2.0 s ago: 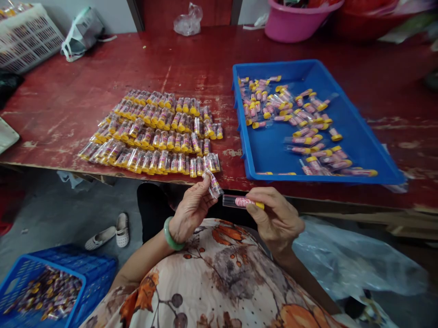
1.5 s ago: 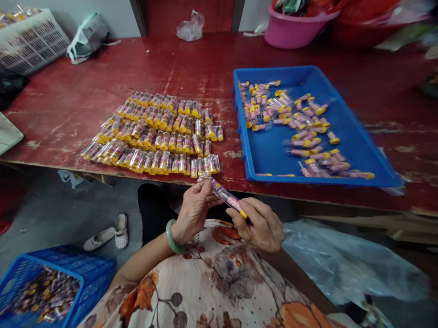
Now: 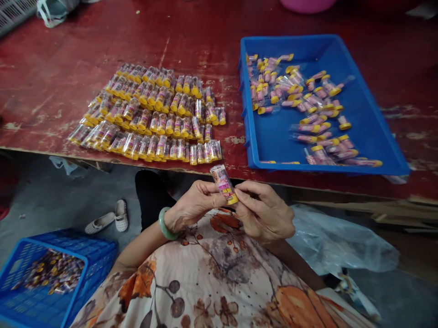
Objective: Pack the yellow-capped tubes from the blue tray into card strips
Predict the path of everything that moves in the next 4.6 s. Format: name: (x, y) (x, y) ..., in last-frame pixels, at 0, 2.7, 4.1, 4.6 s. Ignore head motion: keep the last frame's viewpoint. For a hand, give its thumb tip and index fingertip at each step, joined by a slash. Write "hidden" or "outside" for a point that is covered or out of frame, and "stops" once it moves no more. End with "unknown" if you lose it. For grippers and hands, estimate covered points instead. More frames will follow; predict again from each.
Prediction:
stack of printed sleeves: hidden hidden outside (311, 152)
left hand: (232, 199)/(235, 198) (238, 168)/(255, 144) (383, 168)/(370, 153) (315, 139)/(320, 141)
right hand: (238, 199)/(232, 193) (356, 146)/(372, 142) outside (308, 173)/(313, 162)

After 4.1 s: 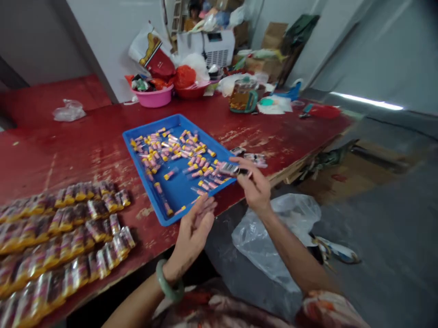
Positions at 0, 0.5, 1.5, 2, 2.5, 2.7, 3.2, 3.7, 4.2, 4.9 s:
stack of printed sleeves: (230, 169) (173, 224) (176, 223) (212, 238) (240, 232) (241, 229) (252, 226) (253, 232) (259, 174) (255, 190)
small stack of printed sleeves: hidden hidden hidden (226, 229) (247, 238) (256, 242) (258, 253) (249, 246) (254, 209) (259, 176)
left hand: (211, 212)/(210, 196) (167, 214)/(179, 207) (176, 238)/(174, 208) (209, 248)/(215, 228) (240, 236)/(231, 221) (243, 235)/(237, 222) (234, 252)/(243, 252) (233, 242)/(241, 240) (228, 238)/(233, 233) (218, 226)/(222, 224)
right hand: (236, 175)/(232, 165) (180, 243)/(171, 237) (182, 241)/(171, 240) (233, 221)/(235, 227) unknown

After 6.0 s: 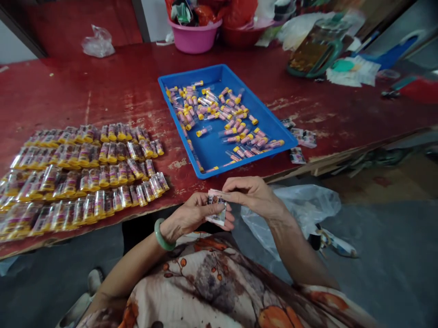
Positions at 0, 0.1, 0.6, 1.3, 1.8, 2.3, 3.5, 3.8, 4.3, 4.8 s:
stack of printed sleeves: (217, 208) (206, 202) (181, 197) (166, 193) (167, 192) (169, 194) (165, 195) (165, 200) (163, 208) (165, 214)
yellow-capped pink tube: hidden hidden (229, 145) (192, 203) (208, 254) (198, 197) (191, 207) (193, 205) (183, 203) (177, 200)
printed plastic sleeve: hidden hidden hidden hidden hidden (177, 187) (172, 186) (174, 191) (171, 196) (174, 196)
left hand: (228, 205)/(230, 207) (218, 203)/(217, 203) (188, 193)/(188, 188) (173, 187)/(173, 184) (172, 185)/(170, 182) (174, 184)/(172, 185) (170, 189)/(169, 187) (173, 193)/(172, 191) (174, 199)/(174, 198) (179, 209)/(182, 205)
right hand: (225, 188)/(225, 193) (229, 169)/(228, 173) (224, 154)/(220, 147) (192, 193)/(193, 195) (208, 248)/(193, 256) (197, 201)/(210, 192) (188, 213)/(197, 214) (191, 212)/(202, 208) (181, 215)/(188, 207) (191, 210)/(184, 205)

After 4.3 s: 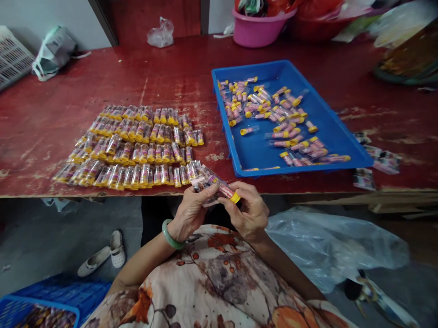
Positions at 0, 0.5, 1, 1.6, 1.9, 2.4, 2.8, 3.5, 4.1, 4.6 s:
stack of printed sleeves: (205, 190) (208, 195) (210, 199) (209, 200) (210, 201) (208, 202) (206, 202) (203, 204) stops
yellow-capped pink tube: (226, 190) (221, 185) (223, 186) (225, 195) (225, 195) (224, 196) (223, 196) (220, 198) (217, 200) (218, 202)
printed plastic sleeve: (214, 180) (219, 180) (221, 182) (224, 192) (224, 192) (224, 193) (222, 194) (220, 195) (217, 197) (217, 199)
left hand: (219, 184)/(215, 184) (225, 193)/(223, 191) (225, 194)/(228, 196) (224, 199)/(226, 200) (225, 199)/(226, 201) (226, 202)/(225, 201) (225, 205)/(223, 202) (223, 209)/(221, 205) (221, 212)/(219, 204) (219, 210)/(222, 208)
right hand: (219, 201)/(233, 195) (232, 199)/(229, 191) (235, 201)/(233, 193) (226, 210)/(228, 176) (229, 212)/(230, 177) (228, 212)/(231, 179) (227, 213)/(229, 181) (223, 217)/(227, 183) (223, 216)/(220, 186) (223, 219)/(219, 187)

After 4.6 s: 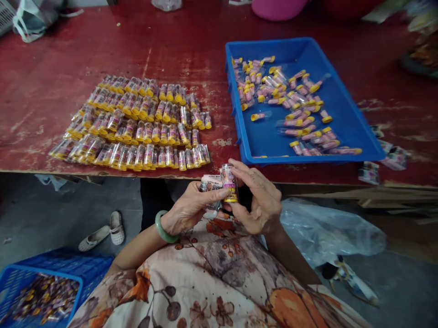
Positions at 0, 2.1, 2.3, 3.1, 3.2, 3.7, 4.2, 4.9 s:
stack of printed sleeves: (211, 189) hidden (164, 171) (224, 170) (225, 170) (233, 171) (222, 164) (226, 173)
yellow-capped pink tube: hidden hidden hidden hidden (256, 215) (259, 188) (258, 190) (243, 192)
right hand: (232, 201)/(233, 168) (291, 121)/(287, 120) (275, 114)/(280, 106) unknown

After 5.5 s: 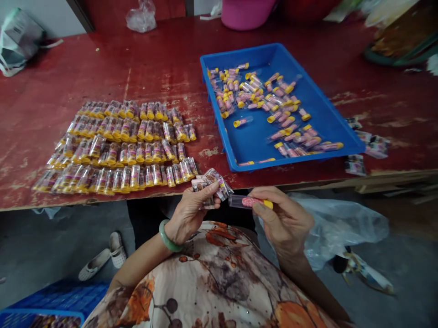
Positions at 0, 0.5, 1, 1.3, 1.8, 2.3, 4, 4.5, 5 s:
stack of printed sleeves: (209, 188) (203, 188) (201, 190) (202, 192) (202, 197) (196, 200) (128, 211) (118, 204) (110, 198)
yellow-capped pink tube: (250, 202) (241, 200) (238, 204) (232, 202) (231, 207) (216, 194) (140, 201) hidden hidden
printed plastic sleeve: (220, 184) (218, 184) (213, 184) (210, 184) (210, 189) (210, 188) (136, 199) hidden hidden
left hand: (222, 182)/(218, 186) (218, 183)/(215, 185) (215, 185)/(211, 187) (219, 190)/(213, 193) (220, 197)/(213, 200) (214, 196)/(209, 200) (142, 203)/(145, 207) unknown
right hand: (254, 203)/(254, 198) (239, 204)/(247, 198) (235, 207)/(245, 202) (232, 211)/(240, 200) (237, 219)/(236, 205) (221, 210)/(225, 196) (209, 212)/(208, 213) (203, 209)/(202, 210) (250, 119)/(249, 119)

